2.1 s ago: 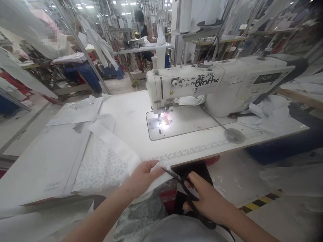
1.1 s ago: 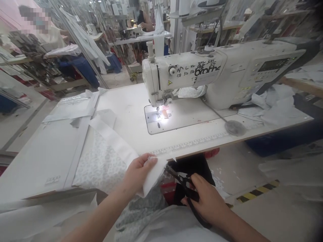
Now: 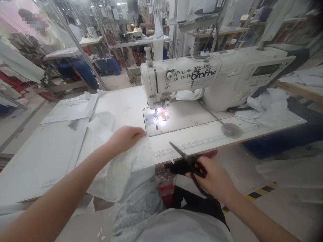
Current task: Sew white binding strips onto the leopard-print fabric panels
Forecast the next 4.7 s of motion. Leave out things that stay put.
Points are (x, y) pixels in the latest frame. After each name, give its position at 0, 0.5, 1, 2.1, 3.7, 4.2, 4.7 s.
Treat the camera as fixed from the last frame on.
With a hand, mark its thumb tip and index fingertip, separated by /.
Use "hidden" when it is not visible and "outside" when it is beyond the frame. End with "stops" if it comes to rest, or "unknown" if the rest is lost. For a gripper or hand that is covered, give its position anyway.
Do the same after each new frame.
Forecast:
black scissors: (192, 165) (195, 124) (200, 121) stops
leopard-print fabric panel: (119, 165) (126, 155) (124, 157) (118, 168) outside (156, 241) hidden
leopard-print fabric panel: (137, 212) (137, 212) (137, 212) (137, 212) (137, 212) outside (111, 169)
left hand: (147, 136)/(147, 139) (158, 134)/(158, 131) (153, 137)/(152, 139) (175, 185)/(175, 181) unknown
right hand: (190, 171)/(199, 171) (196, 128)/(201, 123) (168, 173)/(155, 163) (172, 183)/(174, 173) (190, 207)/(193, 214) (138, 200)/(140, 200) (132, 210)/(131, 195)

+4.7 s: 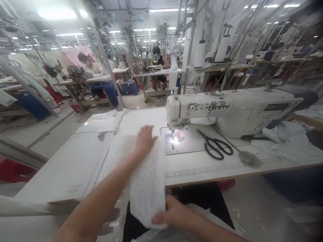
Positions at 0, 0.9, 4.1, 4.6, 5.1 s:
leopard-print fabric panel: (144, 178) (154, 168) (147, 166) stops
white binding strip: (204, 214) (199, 214) (177, 178) (177, 177) (175, 175)
left hand: (159, 139)/(156, 133) (160, 148)/(158, 141) (175, 147)/(176, 140) (175, 149)/(176, 141) (174, 144)/(174, 136)
right hand: (153, 228)/(149, 212) (211, 214)/(212, 215) unknown

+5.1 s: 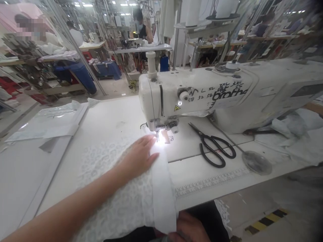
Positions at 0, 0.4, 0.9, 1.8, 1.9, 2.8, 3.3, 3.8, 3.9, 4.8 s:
leopard-print fabric panel: (121, 192) (125, 180) (125, 183) (112, 194) (114, 189) (119, 167) (119, 164) (119, 174) stops
white binding strip: (163, 188) (167, 185) (168, 188) (165, 201) (163, 193) (160, 177) (161, 173) (163, 179) stops
left hand: (159, 152)/(159, 139) (133, 175)/(129, 157) (126, 164)/(123, 150) (163, 200)/(166, 179) (160, 192)/(162, 171) (152, 137)/(150, 129) (132, 215)/(137, 192) outside/(175, 237) outside/(176, 239) outside

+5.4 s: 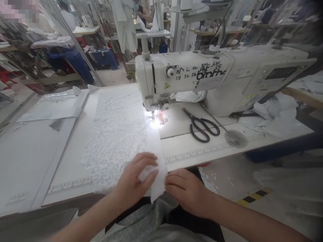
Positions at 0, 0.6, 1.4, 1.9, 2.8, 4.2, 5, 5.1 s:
leopard-print fabric panel: (117, 138) (118, 134) (118, 127) (118, 115) (117, 114) (46, 149) (85, 123) (87, 121)
white binding strip: (154, 145) (152, 137) (146, 121) (147, 116) (146, 119) outside (89, 136) (91, 135)
left hand: (156, 173)/(159, 169) (151, 147)/(153, 137) (145, 118)/(147, 115) (147, 133)/(154, 129) (148, 129)/(153, 121) unknown
right hand: (170, 190)/(165, 193) (165, 159)/(161, 168) (155, 126)/(154, 131) (161, 127)/(155, 127) (159, 128)/(156, 126) (118, 178)/(120, 149) (158, 138)/(153, 127) (158, 138)/(154, 127)

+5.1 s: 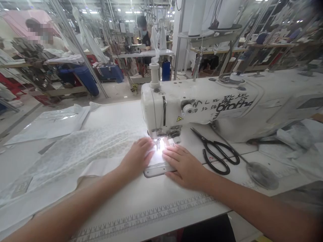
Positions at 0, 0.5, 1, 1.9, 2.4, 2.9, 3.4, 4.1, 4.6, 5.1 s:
black scissors: (216, 151) (216, 151) (216, 151) (214, 152) (210, 163) (156, 202) (176, 201) (173, 199) (176, 221) (212, 165)
leopard-print fabric panel: (81, 155) (82, 153) (80, 153) (70, 156) (59, 160) (6, 215) (24, 214) (18, 217) (14, 217) (28, 208)
white binding strip: (83, 173) (85, 170) (83, 170) (23, 203) (1, 221) outside outside outside outside outside
left hand: (153, 150)/(155, 148) (153, 152)/(158, 149) (153, 157)/(159, 153) (153, 139)/(160, 137) (151, 144)/(149, 145) (125, 199)/(126, 202) (141, 203)/(145, 195) (138, 208)/(139, 206) (134, 211)/(134, 213) (119, 215)/(130, 200)
right hand: (166, 173)/(161, 156) (165, 169)/(160, 152) (166, 171)/(161, 154) (222, 158)/(217, 150) (208, 169)/(215, 169) (155, 228)/(167, 208) (165, 213)/(166, 205) (168, 224)/(178, 207) (172, 235)/(192, 232) (208, 170)/(218, 171)

